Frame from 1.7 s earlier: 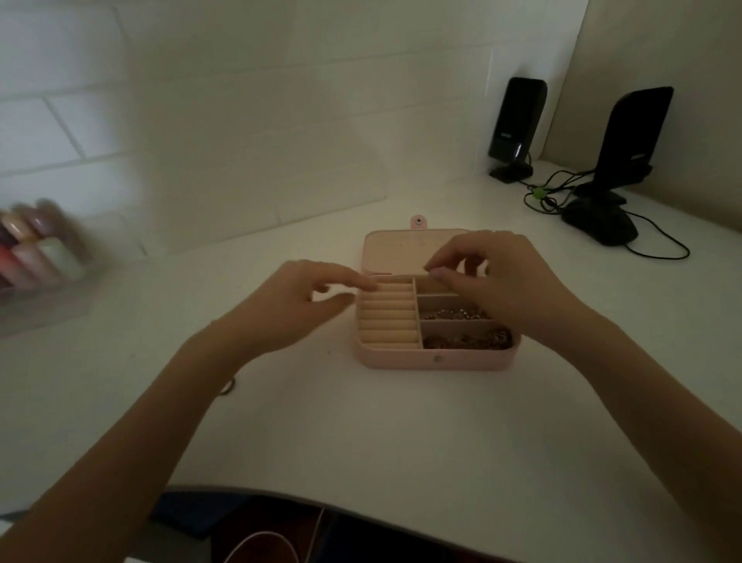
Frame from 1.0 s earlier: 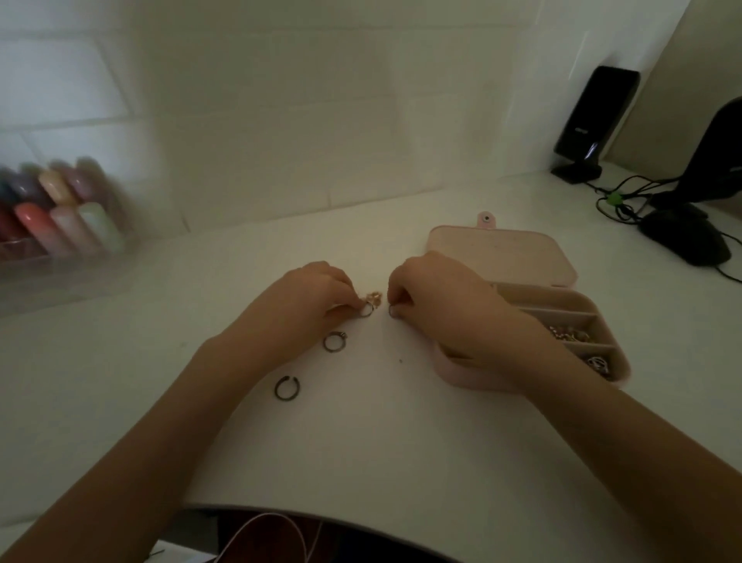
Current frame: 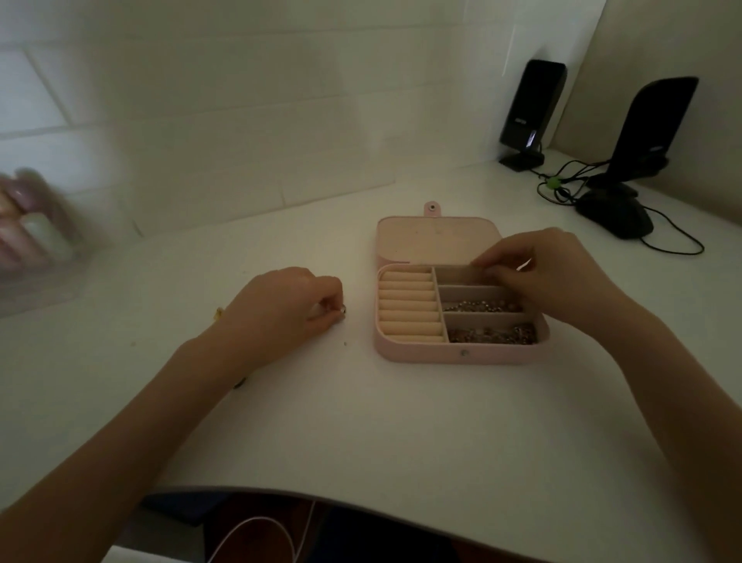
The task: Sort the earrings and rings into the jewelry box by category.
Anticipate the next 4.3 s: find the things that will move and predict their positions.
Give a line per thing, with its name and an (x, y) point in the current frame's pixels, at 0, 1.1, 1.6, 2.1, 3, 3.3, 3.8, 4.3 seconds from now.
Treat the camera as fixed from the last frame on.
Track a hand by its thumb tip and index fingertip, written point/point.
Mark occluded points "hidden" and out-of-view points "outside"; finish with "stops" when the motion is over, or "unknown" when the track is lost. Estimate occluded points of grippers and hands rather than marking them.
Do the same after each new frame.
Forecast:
thin silver ring: (342, 312) (477, 275) hidden hidden hidden hidden hidden hidden
silver band ring: (283, 332) (283, 332) (286, 328) (376, 303) (466, 277) (466, 279) hidden hidden
left hand: (342, 304)/(337, 299) (332, 277)/(336, 263) (287, 334)/(302, 308) (384, 315)/(378, 299) (395, 302)/(389, 286) (343, 307)/(338, 292) (205, 307)/(208, 304) (220, 321)/(221, 317)
right hand: (491, 269)/(470, 266) (472, 266)/(470, 259) (443, 250)/(434, 253) (374, 301)/(388, 304) (470, 261)/(467, 266) (467, 269)/(462, 274) (223, 393)/(213, 360) (238, 390)/(219, 382)

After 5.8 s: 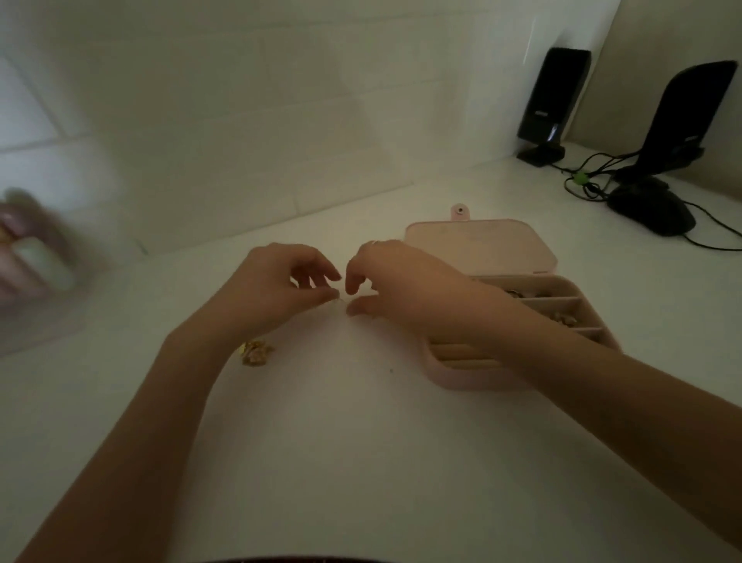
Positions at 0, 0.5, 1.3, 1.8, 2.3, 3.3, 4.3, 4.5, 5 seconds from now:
flower dangle earring: hidden (340, 277) (353, 273) (368, 284) (355, 276) (484, 318) (438, 310) (438, 310) (455, 314)
left hand: (337, 291)/(341, 278) (337, 259)/(332, 260) (357, 253)/(358, 241) (346, 257)/(362, 248) (358, 246)/(357, 243) (406, 279)/(400, 276) (410, 305)/(423, 302) (410, 304)/(421, 302) (382, 286)/(390, 282)
right hand: (342, 302)/(344, 281) (335, 281)/(337, 277) (367, 269)/(367, 250) (354, 264)/(364, 257) (364, 247)/(361, 231) (474, 286)/(478, 291) (441, 283)/(445, 295) (439, 283)/(445, 294) (442, 272)/(451, 277)

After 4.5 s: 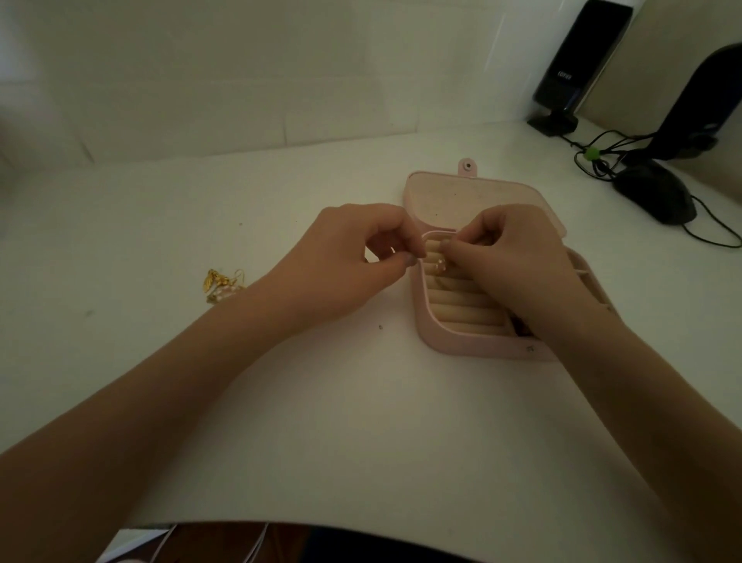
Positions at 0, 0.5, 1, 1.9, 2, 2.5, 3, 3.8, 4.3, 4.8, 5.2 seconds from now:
flower dangle earring: (439, 266) (458, 272) (461, 272) (438, 260) stops
gold leaf earring: (213, 281) (213, 281) (213, 281) (213, 281) (213, 281) (213, 281) (220, 284) (256, 256) (234, 241) (252, 212) (248, 248)
flower dangle earring: (224, 295) (224, 295) (224, 295) (224, 295) (224, 295) (224, 295) (229, 295) (257, 252) (258, 249) (260, 248) (272, 288)
left hand: (408, 255)/(423, 254) (379, 231)/(389, 228) (383, 237)/(394, 236) (380, 247)/(394, 241) (368, 232)/(379, 224) (256, 287)/(273, 253) (240, 304)/(239, 269) (265, 244)/(262, 249) (250, 212)/(253, 225) (252, 199)/(256, 216) (272, 202)/(285, 224)
right hand: (442, 237)/(448, 250) (448, 225)/(455, 232) (431, 241)/(443, 253) (417, 228)/(437, 211) (402, 224)/(424, 208) (281, 262)/(279, 245) (241, 260)/(248, 258) (260, 215)/(268, 233) (263, 212)/(257, 226) (269, 212)/(261, 223) (276, 194)/(269, 196)

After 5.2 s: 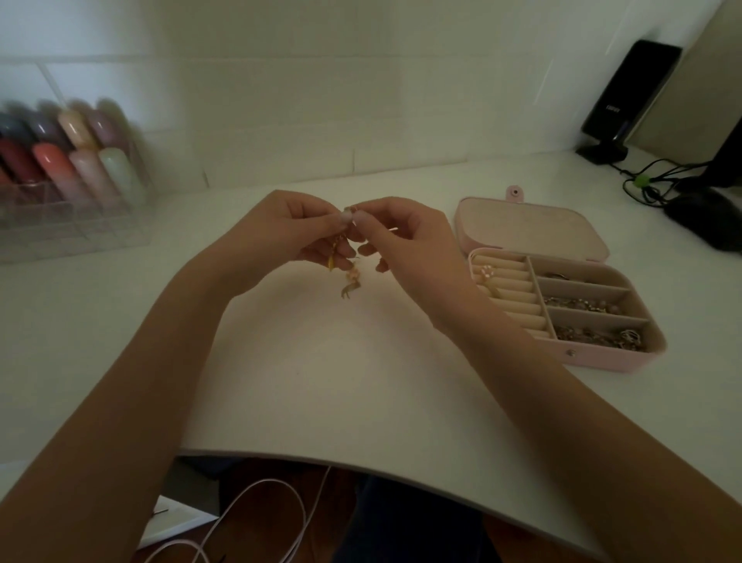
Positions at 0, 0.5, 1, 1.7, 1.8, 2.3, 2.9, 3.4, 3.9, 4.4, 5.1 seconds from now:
gold leaf earring: (333, 254) (422, 270) (544, 279) (514, 319) (516, 321) (518, 323) (510, 316) stops
flower dangle earring: (352, 275) (352, 275) (352, 275) (352, 275) (352, 275) (352, 275) (352, 275) (352, 275) (350, 271) (347, 279) (389, 264)
left hand: (353, 219)/(360, 237) (438, 243)/(435, 256) (516, 227)/(510, 254) (483, 243)/(482, 266) (484, 244)/(483, 267) (485, 252)/(480, 274) (444, 231)/(440, 252) (346, 225)/(353, 223) (344, 237)/(355, 236) (340, 248)/(344, 248) (367, 254)/(362, 242)
right hand: (357, 214)/(350, 215) (441, 224)/(444, 230) (541, 243)/(536, 251) (481, 286)/(488, 292) (482, 286)/(485, 293) (478, 303)/(484, 303) (479, 240)/(478, 256) (356, 272)/(361, 259) (357, 251)/(361, 249) (336, 274)/(348, 252) (383, 250)/(372, 274)

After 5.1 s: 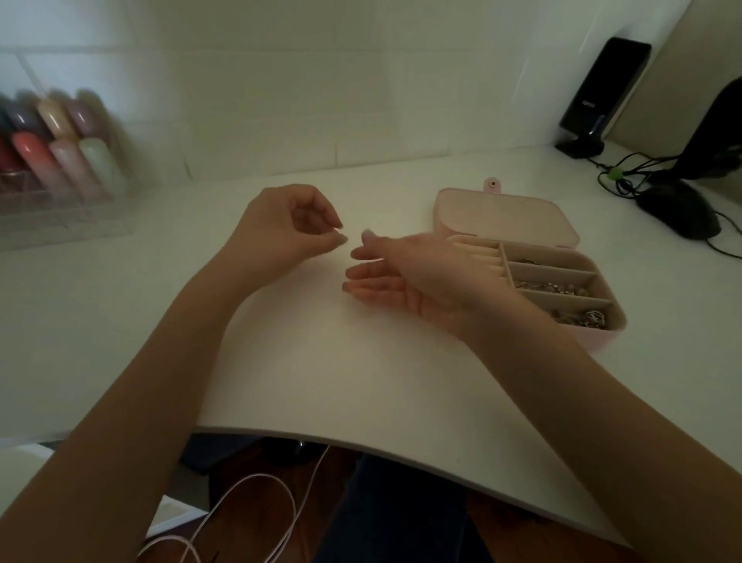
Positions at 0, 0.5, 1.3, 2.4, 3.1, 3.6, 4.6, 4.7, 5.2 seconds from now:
flower dangle earring: (356, 241) (385, 223) (497, 239) (524, 221) (519, 242) (479, 260) (491, 271) stops
left hand: (345, 241)/(339, 229) (380, 225)/(372, 219) (495, 243)/(493, 230) (532, 179)/(531, 188) (512, 195)/(514, 210) (449, 207)/(448, 207) (457, 229)/(474, 231) (457, 233)/(473, 233) (454, 235)/(474, 232)
right hand: (359, 235)/(349, 260) (384, 216)/(389, 213) (502, 226)/(509, 208) (539, 193)/(525, 199) (529, 227)/(522, 234) (479, 246)/(489, 250) (487, 251)/(496, 255) (486, 251)/(493, 256) (477, 253)/(492, 247)

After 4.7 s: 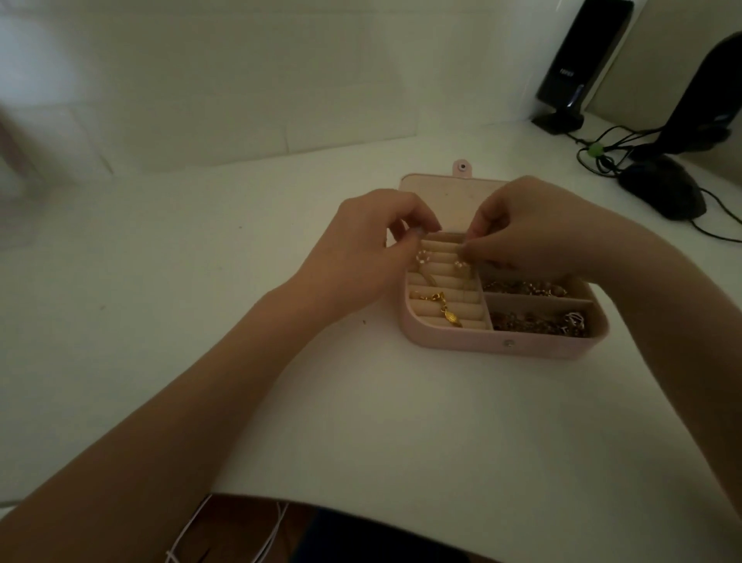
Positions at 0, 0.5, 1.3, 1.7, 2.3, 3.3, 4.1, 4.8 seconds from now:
left hand: (417, 229)/(435, 229) (414, 232)/(437, 227) (409, 235)/(432, 230) (410, 231)/(432, 229) (406, 239)/(429, 231) (401, 233)/(419, 232) (386, 204)/(394, 199) (428, 223)/(404, 207)
right hand: (452, 249)/(459, 255) (442, 250)/(459, 242) (450, 237)/(461, 236) (443, 251)/(454, 251) (440, 244)/(447, 250) (436, 227)/(433, 234) (601, 166)/(581, 145) (560, 207)/(553, 197)

